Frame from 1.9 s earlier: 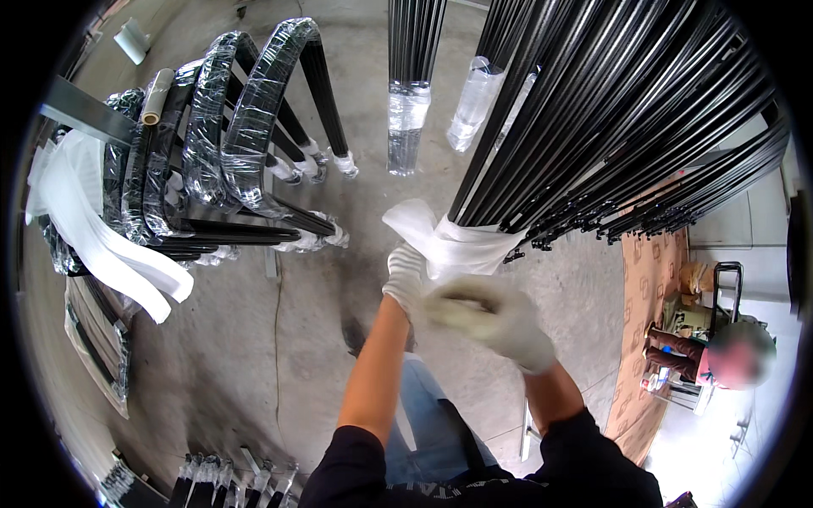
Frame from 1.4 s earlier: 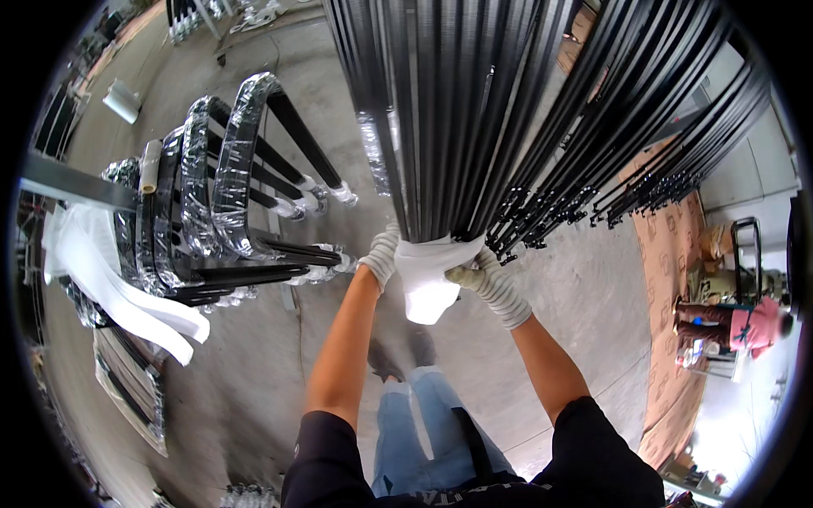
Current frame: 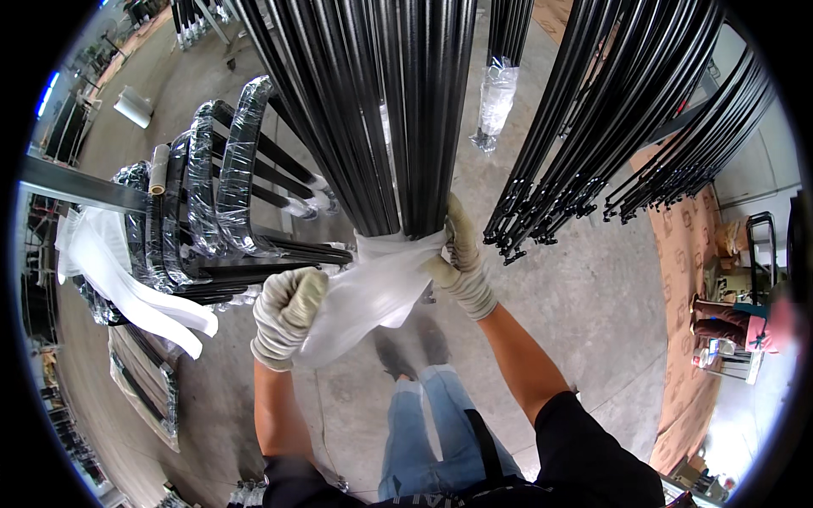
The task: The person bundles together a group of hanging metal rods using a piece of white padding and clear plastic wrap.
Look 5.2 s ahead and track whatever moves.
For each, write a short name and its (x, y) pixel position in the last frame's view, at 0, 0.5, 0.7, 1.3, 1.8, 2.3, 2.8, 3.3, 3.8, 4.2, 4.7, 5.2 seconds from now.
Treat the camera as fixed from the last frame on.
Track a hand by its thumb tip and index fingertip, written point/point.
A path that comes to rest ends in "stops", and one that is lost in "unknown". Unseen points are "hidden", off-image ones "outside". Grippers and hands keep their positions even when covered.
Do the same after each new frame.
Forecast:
bundle of black metal rods: (387, 127) (376, 133) (374, 131) (372, 129) (406, 125) (405, 129) (411, 131) (458, 119) (433, 122) (435, 108) (526, 95) (447, 58)
white foam padding sheet: (387, 279) (387, 286) (378, 285) (385, 294) (406, 289) (413, 284) (408, 294) (419, 299) (417, 298) (404, 285) (476, 282) (447, 295)
left hand: (319, 272)/(321, 282) (373, 281)/(367, 263) (351, 269)/(346, 259) (345, 264)/(347, 256) (378, 263)/(367, 261) (395, 259)/(370, 259) (385, 272)/(366, 268) (406, 265)/(394, 241) (381, 308)/(382, 286) (412, 212)/(419, 201) (453, 202)/(452, 190) (456, 210)/(444, 190)
right hand: (423, 261)/(446, 201) (417, 267)/(422, 260) (411, 282)/(422, 251) (425, 271)/(351, 231) (411, 227)/(411, 218) (404, 244)/(398, 227) (418, 248)/(407, 226) (448, 270)/(401, 233) (460, 261)/(381, 201) (410, 253)/(398, 223) (510, 263)/(515, 226) (470, 266)/(491, 228)

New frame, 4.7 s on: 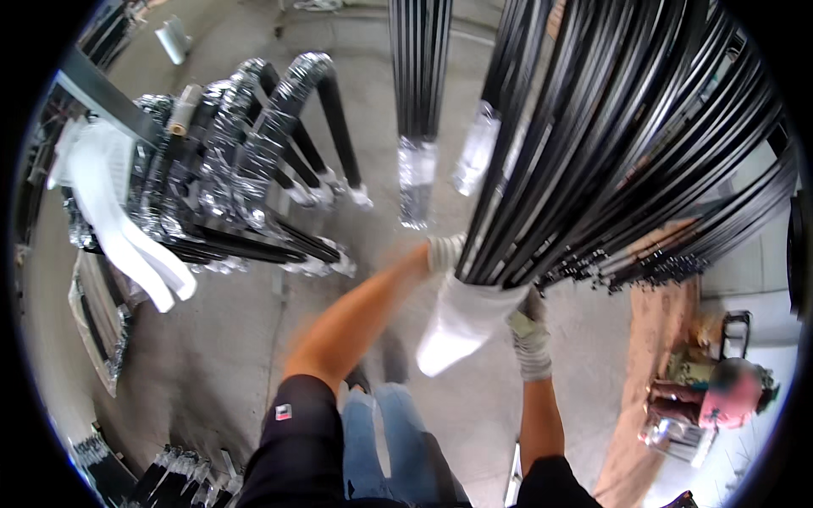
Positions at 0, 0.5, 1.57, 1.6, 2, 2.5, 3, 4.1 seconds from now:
bundle of black metal rods: (565, 159) (512, 103) hidden hidden hidden hidden (359, 29) (346, 42)
white foam padding sheet: (466, 317) (440, 323) hidden hidden hidden hidden (406, 292) (448, 305)
roll of clear plastic wrap: (184, 110) (184, 110) (184, 110) (184, 110) (197, 112) (405, 213) (522, 286) (495, 238)
right hand: (506, 310)/(519, 276) (477, 304)/(505, 274) (214, 156)/(210, 146) (214, 144)/(207, 140) (208, 112)/(190, 103) (508, 187)/(442, 166) (542, 287)/(527, 260) (482, 234)/(491, 217)

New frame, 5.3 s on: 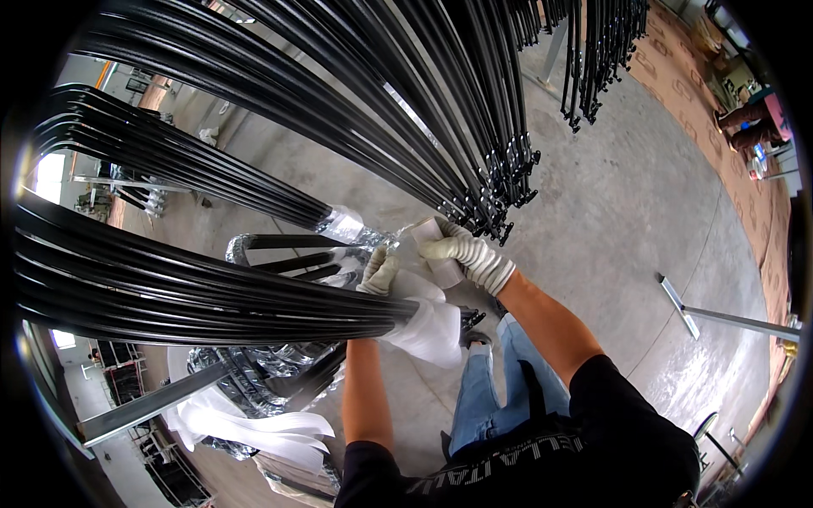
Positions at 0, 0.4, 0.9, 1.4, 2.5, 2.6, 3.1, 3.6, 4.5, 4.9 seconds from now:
bundle of black metal rods: (216, 298) (216, 297) (236, 286) (286, 231) (356, 211) (338, 231) (344, 261) (350, 273) (420, 157) (369, 233)
white foam padding sheet: (428, 325) (429, 330) (427, 339) (431, 318) (387, 326) (375, 332) (367, 347) (364, 359) (436, 309) (433, 314)
roll of clear plastic wrap: (437, 253) (430, 267) (439, 332) (412, 344) (321, 357) (324, 356) (329, 385) (302, 328) hidden hidden
left hand: (389, 259)/(387, 251) (364, 285)/(364, 273) (365, 322)/(377, 302) (359, 305)/(358, 295) (399, 324)/(362, 318) (400, 324)/(362, 315) (405, 355)/(360, 365) (361, 302)/(352, 284) (410, 266)/(393, 240) (448, 341)/(411, 298)
right hand: (431, 247)/(420, 226) (437, 274)/(410, 243) (445, 350)/(438, 314) (436, 336)/(439, 300) (404, 320)/(363, 300) (403, 325)/(351, 310) (406, 334)/(337, 313) (397, 344)/(349, 324) (433, 244)/(431, 225) (415, 264)/(416, 241)

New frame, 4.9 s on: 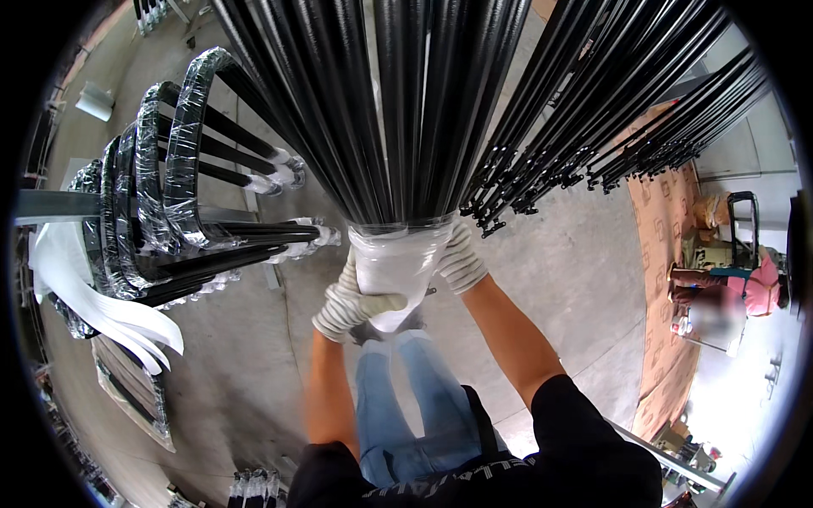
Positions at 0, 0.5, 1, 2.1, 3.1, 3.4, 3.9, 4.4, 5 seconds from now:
bundle of black metal rods: (387, 127) (346, 135) (317, 130) (302, 94) (271, 109) (272, 100) (278, 112) (349, 124) (287, 156)
white foam padding sheet: (398, 264) (375, 272) (369, 272) (447, 256) (384, 240) (388, 257) (373, 265) (409, 273) (394, 301)
roll of clear plastic wrap: hidden (462, 226) (446, 302) (480, 290) (306, 292) (284, 294) hidden hidden (425, 233)
left hand: (403, 305)/(376, 232) (364, 282)/(345, 253) (352, 289)/(346, 267) (397, 230)/(374, 189) (332, 304)/(301, 270) (322, 290)/(273, 273) (325, 229)/(323, 206) (398, 230)/(393, 207) (373, 263)/(361, 235)
right hand: (412, 195)/(426, 172) (451, 248)/(442, 206) (424, 328)/(436, 279) (466, 320)/(471, 266) (364, 251)/(388, 195) (368, 250)/(373, 205) (365, 264)/(370, 204) (446, 229)/(434, 209) (416, 229)/(409, 222)

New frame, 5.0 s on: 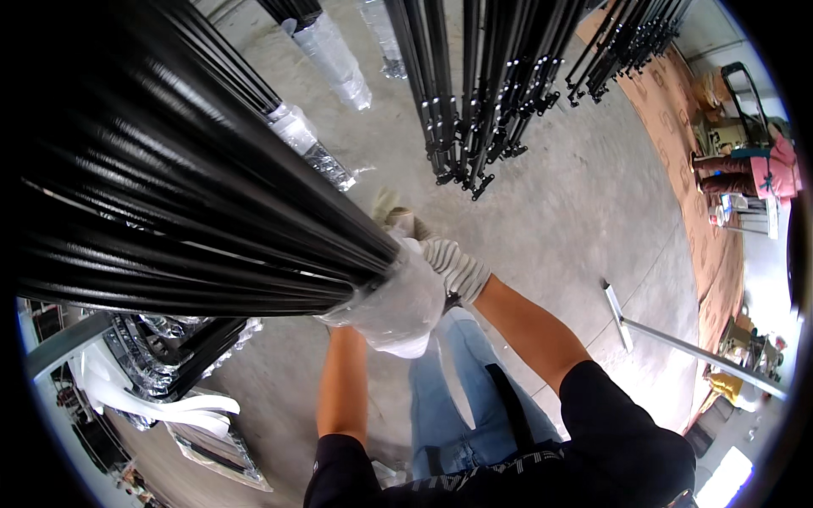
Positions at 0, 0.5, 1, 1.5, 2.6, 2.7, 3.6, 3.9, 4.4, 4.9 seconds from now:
bundle of black metal rods: (222, 216) (258, 201) (236, 278) (194, 275) (423, 27) (417, 1) (446, 149) (446, 149) (446, 149) (436, 130)
white foam padding sheet: (399, 302) (440, 287) (413, 314) (353, 309) (386, 238) (389, 237) (448, 293) (448, 293) (448, 293) (454, 273)
roll of clear plastic wrap: (401, 224) (529, 293) (509, 367) (534, 339) (372, 315) (376, 315) (481, 229) (489, 206) (489, 269) (486, 331)
left hand: (364, 272)/(344, 247) (459, 320)/(444, 288) (433, 321)/(410, 298) (396, 309)/(368, 286) (395, 329)/(376, 298) (392, 336)/(377, 284) (484, 234)/(494, 210) (487, 240)/(470, 192) (466, 263)/(451, 234) (449, 295)/(436, 276)
right hand: (388, 224)/(382, 217) (507, 317)/(509, 275) (492, 383)/(499, 352) (528, 364)/(519, 336) (427, 290)/(437, 263) (407, 243)/(412, 200) (524, 281)/(539, 235) (532, 225)/(522, 205) (484, 230)/(485, 207) (470, 333)/(474, 317)

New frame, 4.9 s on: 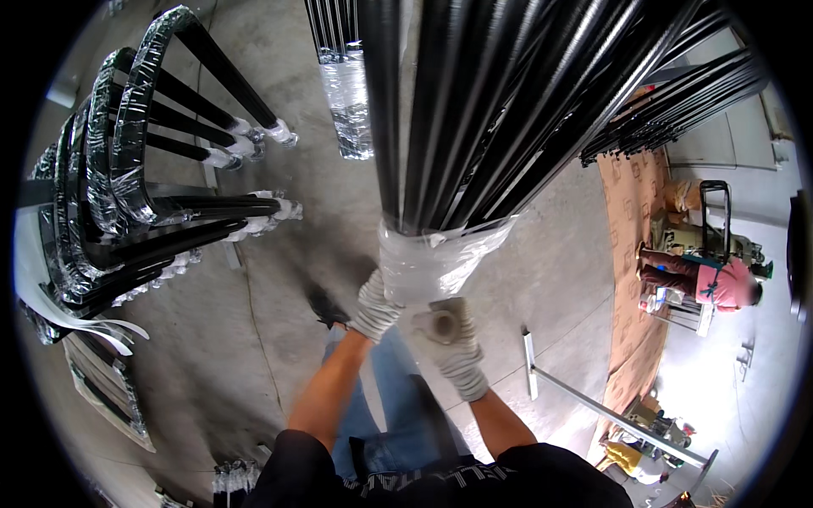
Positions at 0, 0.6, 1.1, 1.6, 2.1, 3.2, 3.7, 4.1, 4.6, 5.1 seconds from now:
bundle of black metal rods: (489, 127) (471, 141) (580, 134) (624, 111) (630, 162) (385, 113) (212, 121) (349, 136) (436, 154) (489, 157)
white foam padding sheet: (432, 260) (402, 266) (456, 246) (488, 226) (489, 261) (386, 243) (321, 236) (360, 243) (422, 240) (448, 253)
roll of clear plastic wrap: (442, 325) (385, 313) (359, 276) (345, 265) (445, 246) (456, 291) (347, 303) (312, 300) (378, 275) hidden
left hand: (404, 286)/(399, 264) (393, 326)/(366, 281) (377, 303)/(370, 266) (364, 276)/(341, 257) (435, 261)/(443, 241) (385, 271)/(377, 240) (360, 323)/(343, 292) (341, 310)/(327, 293) (407, 271)/(408, 250) (410, 294)/(417, 285)
right hand: (428, 322)/(433, 309) (372, 331)/(393, 287) (429, 262)/(427, 253) (456, 244)/(454, 232) (493, 286)/(473, 275) (438, 300)/(442, 277) (365, 334)/(364, 291) (377, 260)/(375, 233) (413, 279)/(407, 261) (437, 292)/(434, 263)

